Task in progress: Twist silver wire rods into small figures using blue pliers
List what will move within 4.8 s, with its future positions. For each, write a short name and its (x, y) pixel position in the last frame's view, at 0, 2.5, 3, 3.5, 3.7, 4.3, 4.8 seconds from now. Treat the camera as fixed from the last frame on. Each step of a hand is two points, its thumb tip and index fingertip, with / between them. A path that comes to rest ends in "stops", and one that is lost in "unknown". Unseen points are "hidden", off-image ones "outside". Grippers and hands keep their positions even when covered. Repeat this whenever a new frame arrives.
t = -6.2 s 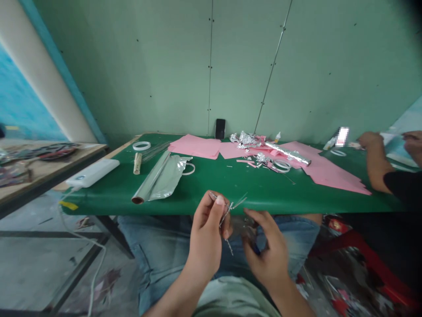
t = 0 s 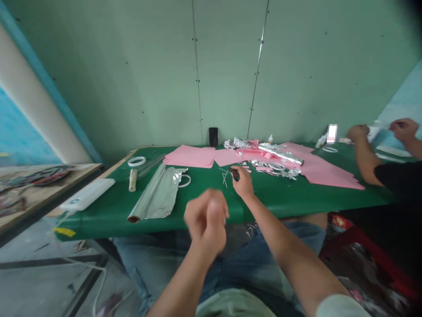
silver twisted wire figure: (225, 178) (225, 178) (225, 178) (212, 172) (205, 169) (207, 174) (215, 187)
blue-handled pliers: (235, 174) (235, 185) (235, 185) (235, 185) (235, 185) (230, 181) (257, 206)
right hand: (228, 172)/(230, 165) (212, 142)/(214, 141) (213, 142)/(215, 141) (222, 168)/(221, 161) (228, 179)/(229, 169) (228, 178)/(230, 172) (248, 205)/(247, 186)

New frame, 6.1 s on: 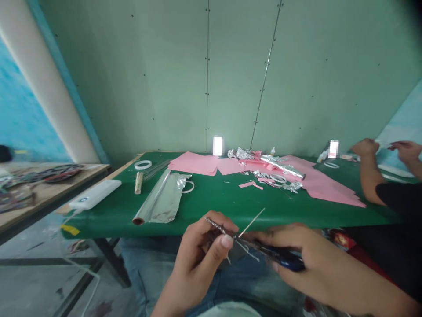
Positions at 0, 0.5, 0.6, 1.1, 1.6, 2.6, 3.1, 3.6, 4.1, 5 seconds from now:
silver twisted wire figure: (235, 239) (232, 239) (229, 240) (224, 219) (226, 224) (225, 216) (225, 215) (224, 215) (225, 214) (234, 231)
blue-handled pliers: (274, 254) (276, 271) (265, 273) (279, 241) (265, 245) (262, 231) (262, 219) (258, 217) (257, 214) (250, 243)
left hand: (226, 235)/(234, 236) (225, 237)/(233, 237) (226, 240)/(235, 241) (215, 206)/(218, 214) (222, 211)/(225, 220) (222, 202)/(222, 213) (223, 201)/(218, 211) (222, 201)/(218, 211) (221, 200)/(218, 210) (231, 213)/(228, 221)
right hand: (274, 265)/(243, 251) (273, 289)/(236, 278) (275, 291)/(231, 286) (285, 241)/(262, 208) (275, 239)/(249, 209) (263, 232)/(248, 208) (266, 218)/(247, 196) (266, 215)/(241, 195) (264, 214)/(239, 195) (245, 235)/(242, 208)

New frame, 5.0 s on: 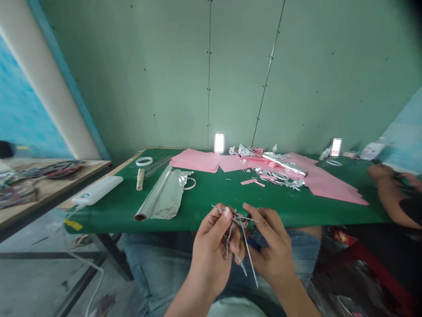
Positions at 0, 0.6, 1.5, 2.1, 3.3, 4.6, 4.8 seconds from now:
silver twisted wire figure: (237, 227) (241, 232) (242, 221) (247, 222) (254, 234) (227, 214) (223, 213)
blue-handled pliers: (253, 240) (255, 239) (259, 227) (263, 224) (263, 230) (246, 189) (246, 189)
left hand: (234, 209)/(231, 218) (239, 213)/(235, 221) (236, 209)/(237, 207) (256, 234)/(240, 223) (253, 226)/(254, 237) (227, 206)/(225, 206) (221, 204)/(217, 206)
right hand: (247, 231)/(245, 205) (252, 235)/(245, 211) (258, 224)/(249, 201) (261, 223)/(255, 200) (252, 230)/(251, 210) (240, 190)/(242, 183) (241, 188)/(239, 187)

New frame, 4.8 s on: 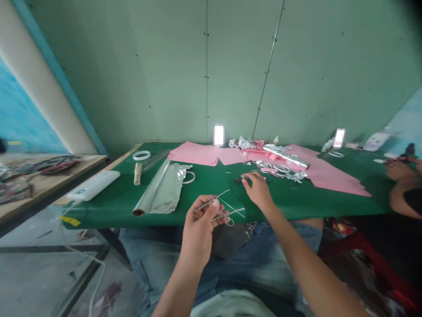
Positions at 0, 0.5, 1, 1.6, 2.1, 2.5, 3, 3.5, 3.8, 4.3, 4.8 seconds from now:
silver twisted wire figure: (222, 208) (242, 209) (247, 217) (252, 220) (248, 222) (248, 223) (244, 235) (256, 239) (255, 245) (256, 238) (268, 218)
blue-handled pliers: (245, 182) (256, 185) stops
left hand: (220, 198)/(215, 201) (237, 206)/(233, 210) (243, 211)/(241, 219) (248, 215)/(245, 218) (249, 217)/(246, 226) (244, 213)/(247, 220) (248, 217)/(243, 222) (254, 223)/(249, 225) (257, 229)/(252, 236) (249, 235)/(256, 242) (252, 234)/(252, 230)
right hand: (240, 181)/(238, 179) (244, 211)/(237, 225) (253, 214)/(247, 218) (255, 219)/(262, 239) (256, 221)/(248, 228) (258, 215)/(250, 222) (253, 236)/(244, 234) (251, 230)/(248, 221) (257, 232)/(247, 231) (264, 234)/(255, 238) (260, 224)/(260, 224)

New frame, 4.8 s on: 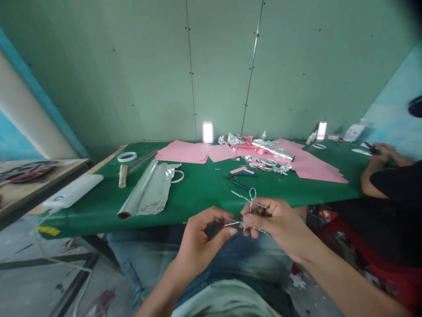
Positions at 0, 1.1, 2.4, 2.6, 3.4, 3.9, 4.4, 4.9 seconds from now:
silver twisted wire figure: (249, 211) (238, 215) (236, 218) (226, 210) (243, 244) (242, 233) (230, 220) (234, 231)
left hand: (235, 228)/(235, 224) (228, 219)/(229, 223) (223, 230)/(229, 231) (218, 216)/(217, 221) (225, 229)/(226, 235) (226, 227)/(226, 232) (221, 228)/(221, 232) (222, 224)/(222, 228)
right hand: (240, 218)/(242, 218) (231, 217)/(231, 219) (235, 221)/(236, 242) (245, 225)/(243, 221) (238, 223)/(230, 222) (234, 228)/(229, 228) (239, 216)/(235, 229) (228, 224)/(227, 228)

